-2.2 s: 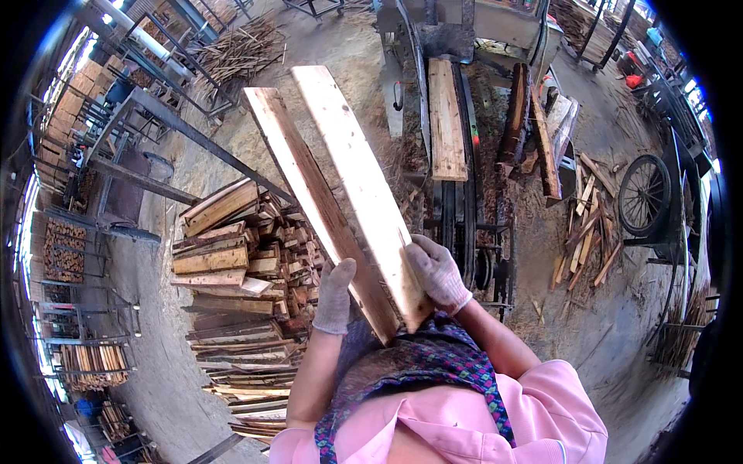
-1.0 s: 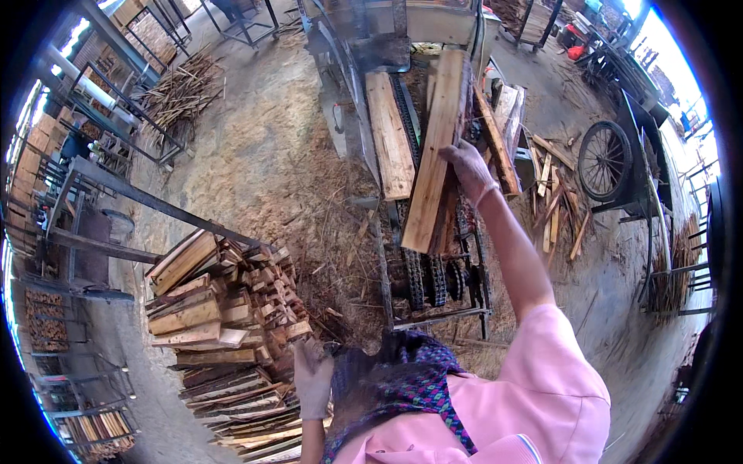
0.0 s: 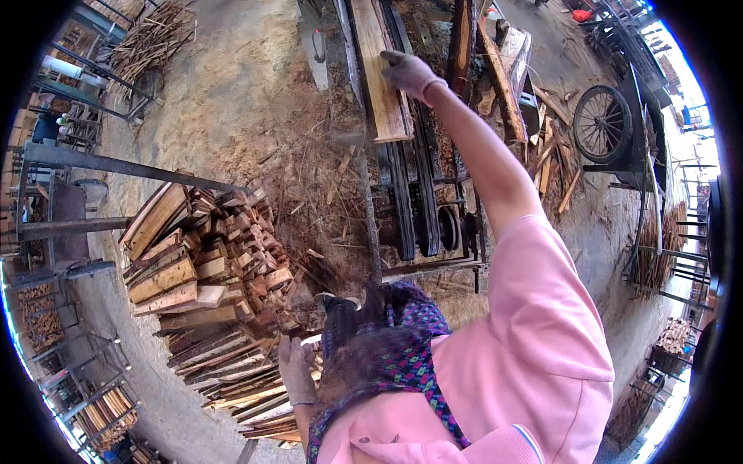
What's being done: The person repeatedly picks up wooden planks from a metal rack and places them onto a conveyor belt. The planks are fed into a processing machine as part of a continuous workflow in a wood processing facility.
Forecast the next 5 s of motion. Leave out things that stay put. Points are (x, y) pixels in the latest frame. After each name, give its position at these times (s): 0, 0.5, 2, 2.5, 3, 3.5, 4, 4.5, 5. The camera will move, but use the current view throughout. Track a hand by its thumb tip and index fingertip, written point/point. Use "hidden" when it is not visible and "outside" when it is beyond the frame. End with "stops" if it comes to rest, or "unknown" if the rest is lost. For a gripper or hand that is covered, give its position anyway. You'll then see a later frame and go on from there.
pale sawn plank: (381, 67) (370, 116) hidden hidden hidden hidden hidden hidden hidden
thick plank with dark bark edge: hidden hidden (203, 349) (203, 349) (199, 356) (204, 362) (220, 365) (154, 256) (424, 70)
wide pale knotty plank: hidden hidden hidden hidden hidden (212, 361) (223, 366) (177, 308) (197, 302)
left hand: (297, 345)/(288, 337) (288, 347)/(283, 340) (256, 354)/(254, 375) (275, 356)/(274, 369) (266, 368)/(265, 371) (227, 360)/(236, 342) (232, 373)/(239, 359) (197, 344)/(199, 325) (206, 328)/(212, 313)
right hand: (382, 70)/(385, 52) (385, 183)/(383, 154) (238, 292)/(244, 275) (238, 341)/(218, 324) (234, 352)/(228, 331) (257, 365)/(238, 344) (250, 376)/(247, 350) (251, 333)/(251, 259) (425, 92)/(439, 98)

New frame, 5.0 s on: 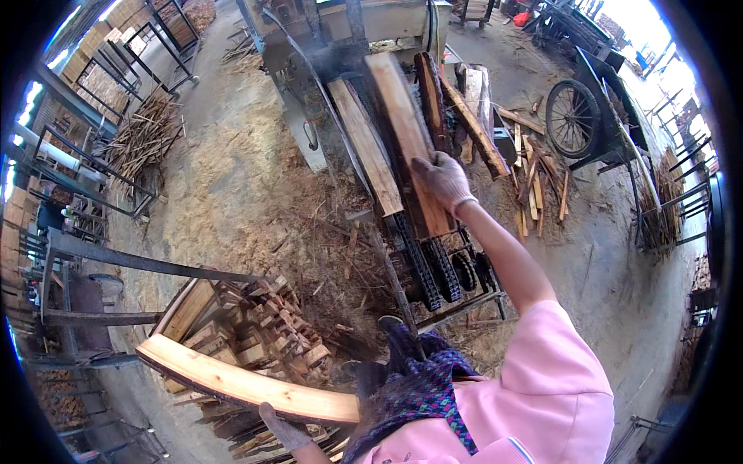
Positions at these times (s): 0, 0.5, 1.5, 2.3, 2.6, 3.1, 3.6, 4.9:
thick plank with dark bark edge: (409, 142) (368, 145) (363, 154) hidden hidden hidden hidden hidden
wide pale knotty plank: (244, 386) (248, 403) (432, 194) (370, 148) (393, 187) stops
yellowish speckled plank: (203, 372) (203, 372) (203, 372) (203, 372) (203, 372) (203, 372) (202, 373) (240, 419)
left hand: (261, 406)/(261, 393) (268, 419)/(269, 408) (387, 351)/(329, 307) (364, 398)/(344, 388) (356, 384)/(335, 378) (330, 400)/(322, 396) (236, 379)/(245, 379) (282, 429)/(280, 431)
right hand: (414, 160)/(426, 160) (370, 154)/(389, 158) (446, 207)/(445, 186) (361, 133)/(377, 117) (381, 118)/(375, 108) (307, 338)/(298, 311) (232, 348)/(248, 333) (275, 425)/(279, 413)

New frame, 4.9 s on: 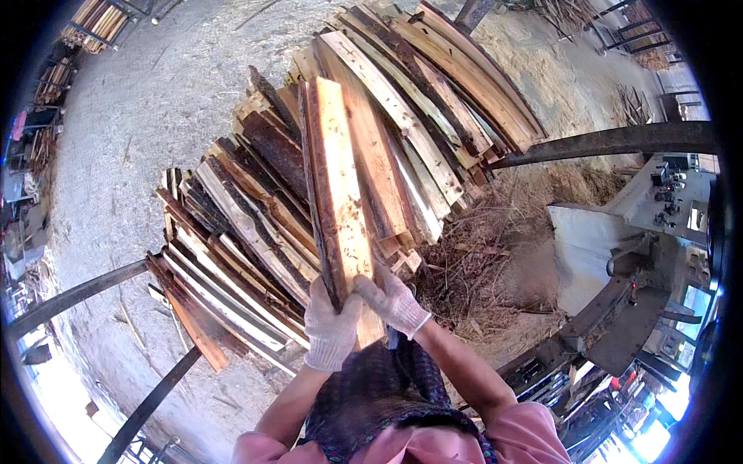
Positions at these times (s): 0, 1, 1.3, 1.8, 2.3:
yellowish speckled plank: (342, 203) (603, 415) (597, 364) (597, 331) (596, 362)
left hand: (355, 291)/(335, 275) (471, 377)/(482, 356) (450, 362)/(452, 340) (441, 356)/(436, 334) (441, 340)/(431, 325)
right hand: (354, 275)/(358, 257) (603, 412)/(595, 402) (608, 359)/(592, 358) (606, 326)/(598, 332) (596, 371)/(609, 373)

